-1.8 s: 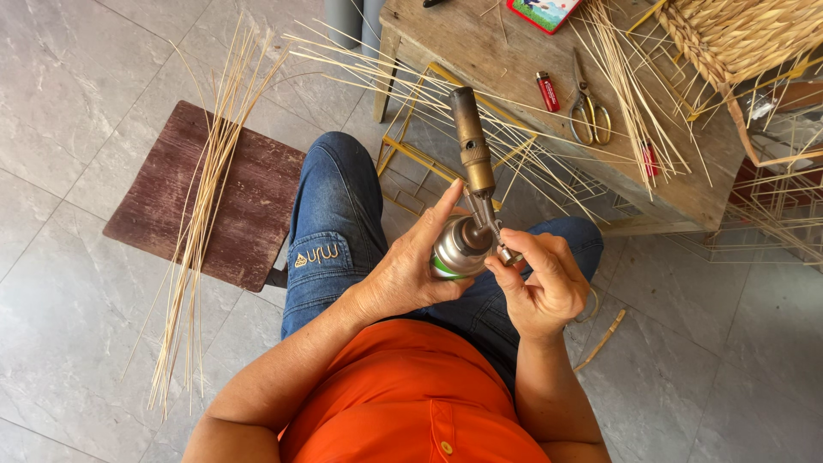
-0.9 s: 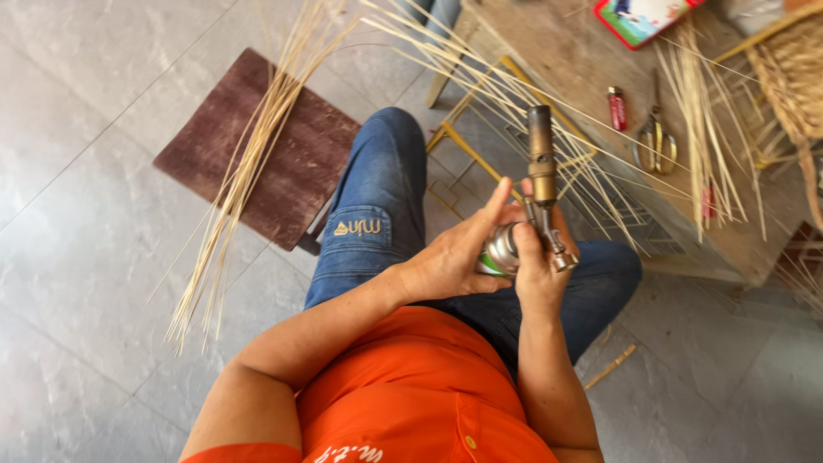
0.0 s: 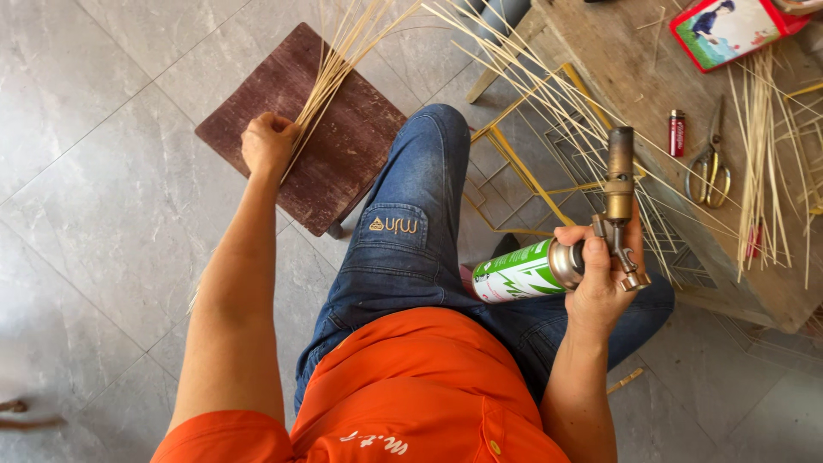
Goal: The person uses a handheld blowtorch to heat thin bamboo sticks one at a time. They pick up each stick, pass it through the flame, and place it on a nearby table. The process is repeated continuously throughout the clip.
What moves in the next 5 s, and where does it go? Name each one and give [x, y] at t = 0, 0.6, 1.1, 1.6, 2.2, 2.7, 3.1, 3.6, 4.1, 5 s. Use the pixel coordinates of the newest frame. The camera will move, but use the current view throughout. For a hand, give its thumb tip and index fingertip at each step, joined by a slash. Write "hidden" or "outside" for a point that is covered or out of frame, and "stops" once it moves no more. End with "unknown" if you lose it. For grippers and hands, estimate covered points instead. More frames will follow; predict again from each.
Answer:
blowtorch with green gas canister: [585, 253] [588, 252] [593, 252] [591, 254] [576, 255] [585, 253] [601, 253] [656, 248] [660, 255] [649, 262]
pair of thin bamboo sticks: [296, 131] [266, 87] [238, 74] [234, 91] [369, 107] [465, 152] [472, 155] [468, 166] stops
left hand: [296, 126]/[288, 127] [262, 97]/[257, 100] [234, 84]/[242, 84] [238, 104]/[243, 103] [362, 125]/[375, 120] [437, 173]/[454, 166] [438, 179]/[454, 172] [438, 182]/[456, 175] [437, 189]/[454, 182] [430, 185]/[448, 178]
right hand: [592, 238]/[624, 195] [600, 242]/[628, 187] [604, 241]/[638, 185] [596, 241]/[636, 187] [577, 241]/[616, 188] [581, 241]/[614, 186] [596, 243]/[630, 186] [673, 230]/[720, 180] [672, 235]/[715, 184] [655, 245]/[695, 193]

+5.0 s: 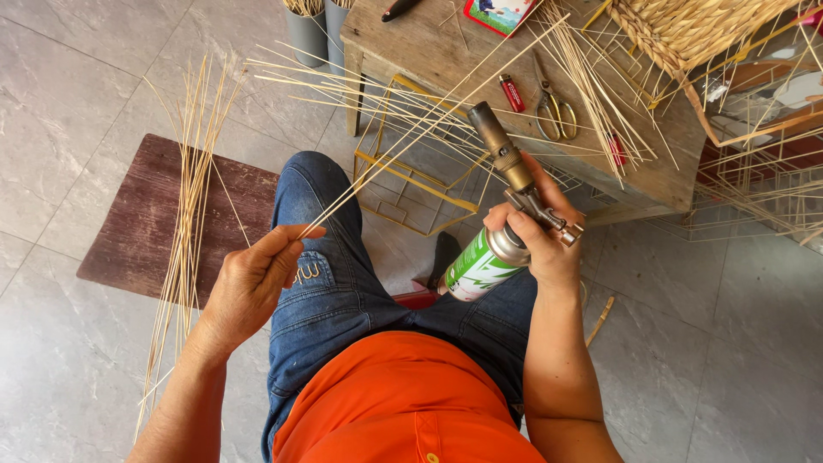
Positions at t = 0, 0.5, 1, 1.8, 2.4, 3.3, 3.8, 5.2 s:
blowtorch with green gas canister: [517, 229] [554, 199] [477, 249] [476, 255] [489, 249] [487, 220] [467, 247] [481, 223]
pair of thin bamboo sticks: [328, 215] [326, 215] [335, 199] [358, 185] [387, 168] [419, 205] [360, 171] [184, 218]
left hand: [301, 246]/[318, 231] [302, 247]/[317, 232] [305, 235]/[323, 220] [331, 217]/[348, 205] [363, 199]/[376, 198] [374, 240]/[386, 229] [337, 210]/[349, 200] [193, 228]/[175, 216]
right hand: [511, 213]/[524, 156] [557, 172]/[580, 117] [468, 246]/[473, 183] [468, 252]/[468, 188] [488, 242]/[493, 172] [489, 203]/[473, 164] [461, 239]/[460, 174] [480, 207]/[490, 145]

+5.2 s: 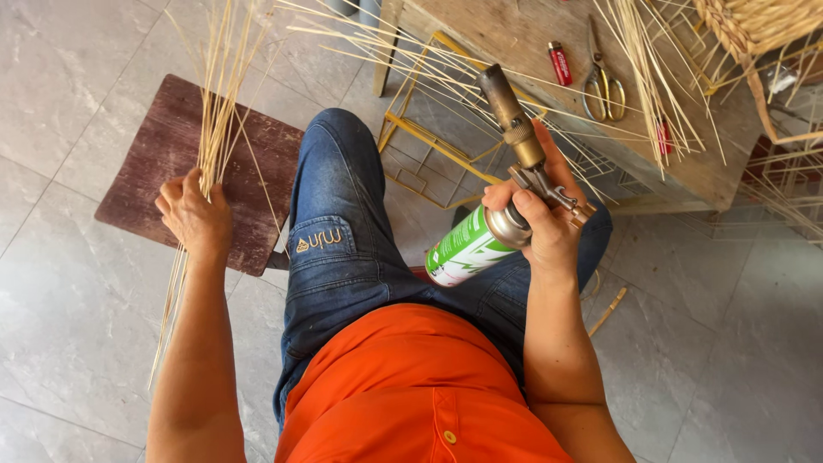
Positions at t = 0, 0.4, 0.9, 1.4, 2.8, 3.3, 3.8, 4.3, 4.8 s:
blowtorch with green gas canister: [517, 208] [493, 203] [488, 195] [488, 194] [483, 200] stops
left hand: [215, 188]/[198, 174] [466, 279]/[434, 156] [493, 253]/[458, 146] [494, 256]/[461, 148] [498, 252]/[468, 146] [497, 253]/[472, 144] [494, 250]/[473, 141] stops
right hand: [519, 192]/[535, 126] [489, 183]/[525, 119] [521, 210]/[558, 192] [520, 209]/[551, 189] [495, 225]/[534, 203] [491, 223]/[526, 206] [489, 220]/[524, 209] [490, 222]/[524, 214] [482, 223]/[520, 208]

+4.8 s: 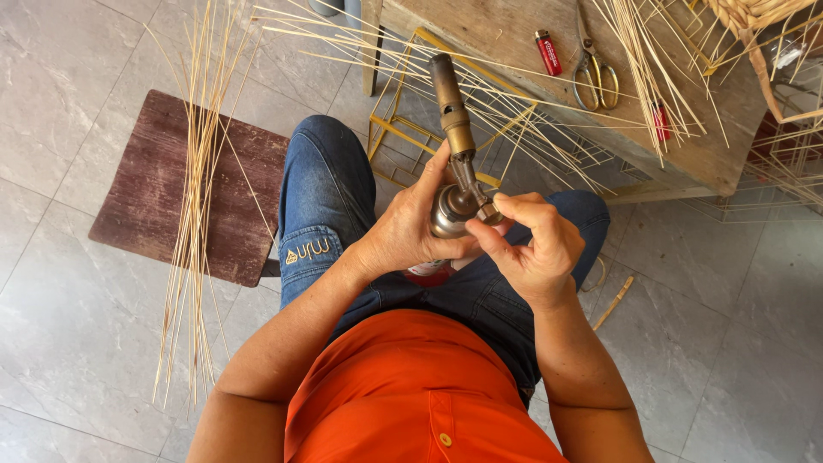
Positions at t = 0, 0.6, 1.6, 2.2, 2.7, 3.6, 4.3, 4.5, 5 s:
blowtorch with green gas canister: [460, 195] [422, 189] [450, 236] [448, 232] [447, 204] [446, 210] [450, 213] stops
red lighter: [548, 54] [546, 39] [483, 114] [508, 83] [546, 40] [537, 41] stops
left hand: [476, 247]/[450, 134] [434, 235]/[434, 149] [444, 280]/[470, 201] [445, 275]/[470, 192] [445, 248]/[463, 163] [454, 263]/[454, 159] [454, 265]/[460, 161] stops
right hand: [466, 219]/[503, 201] [543, 48]/[558, 32] [484, 85]/[457, 123] [506, 65]/[493, 68] [535, 35]/[546, 22] [443, 255]/[478, 232] [449, 253]/[480, 241] [449, 255]/[480, 243] [445, 263]/[497, 195]

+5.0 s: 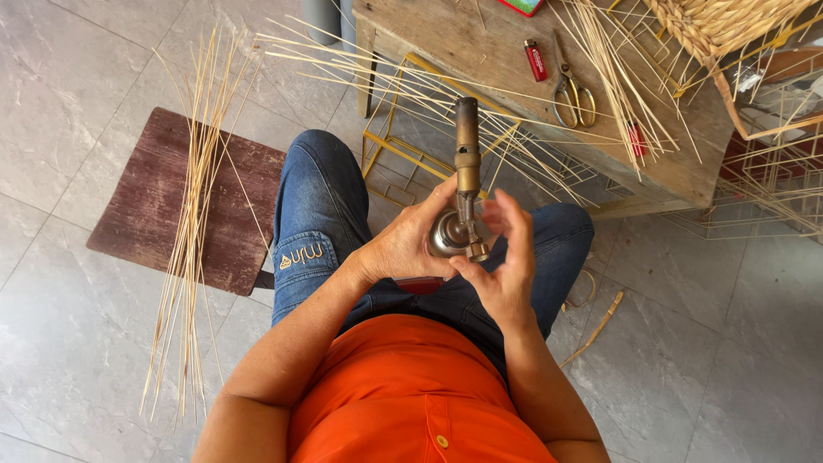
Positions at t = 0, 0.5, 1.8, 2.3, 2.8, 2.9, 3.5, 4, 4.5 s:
blowtorch with green gas canister: [458, 219] [467, 226] [469, 239] [497, 239] [490, 237] [491, 239] [491, 234] [497, 232] [493, 240]
single thin bamboo stick: [246, 195] [246, 195] [246, 195] [246, 195] [246, 195] [244, 196] [227, 237] [188, 236] [219, 206]
left hand: [460, 270]/[464, 168] [461, 269]/[463, 166] [466, 298]/[451, 178] [239, 195]/[229, 189] [261, 198]/[231, 199] [261, 201]/[242, 203] [237, 231]/[248, 228] [185, 228]/[208, 211] [224, 242]/[234, 219]
right hand: [452, 261]/[500, 198] [448, 236]/[461, 202] [452, 268]/[465, 225] [496, 250]/[494, 215] [482, 251]/[486, 217] [485, 252]/[488, 217] [485, 247]/[499, 212] [493, 244]/[505, 207] [491, 253]/[504, 217]

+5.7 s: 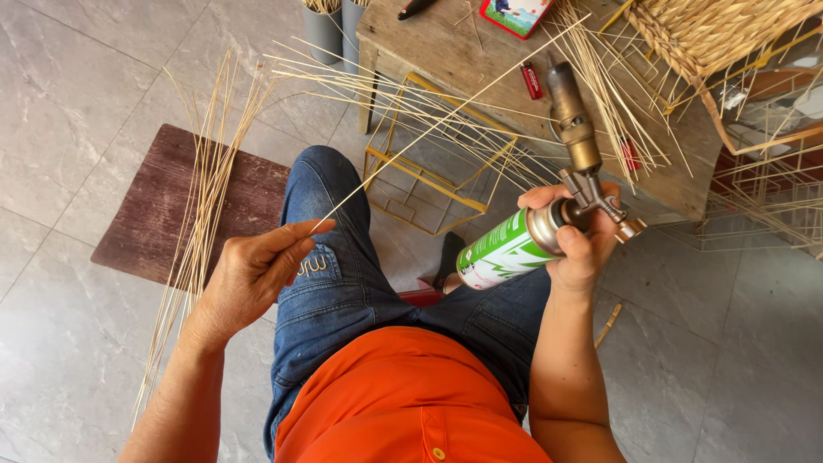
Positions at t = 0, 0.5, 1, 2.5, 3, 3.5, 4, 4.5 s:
blowtorch with green gas canister: [561, 216] [522, 236] [475, 265] [467, 223] [494, 219] [468, 254] [490, 241] [477, 224]
single thin bamboo stick: [354, 194] [346, 191] [338, 185] [424, 215] [364, 183] [346, 161] [346, 167] [392, 185]
left hand: [312, 245]/[326, 220] [312, 241]/[325, 221] [317, 232]/[330, 207] [415, 233]/[421, 223] [341, 217]/[351, 208] [334, 191]/[341, 181] [337, 196]/[345, 183] [378, 208]/[386, 198]
right hand: [566, 229]/[575, 190] [520, 253]/[528, 211] [475, 290]/[475, 251] [472, 239]/[475, 188] [501, 233]/[503, 183] [473, 272]/[469, 238] [495, 260]/[492, 221] [489, 240]/[481, 185]

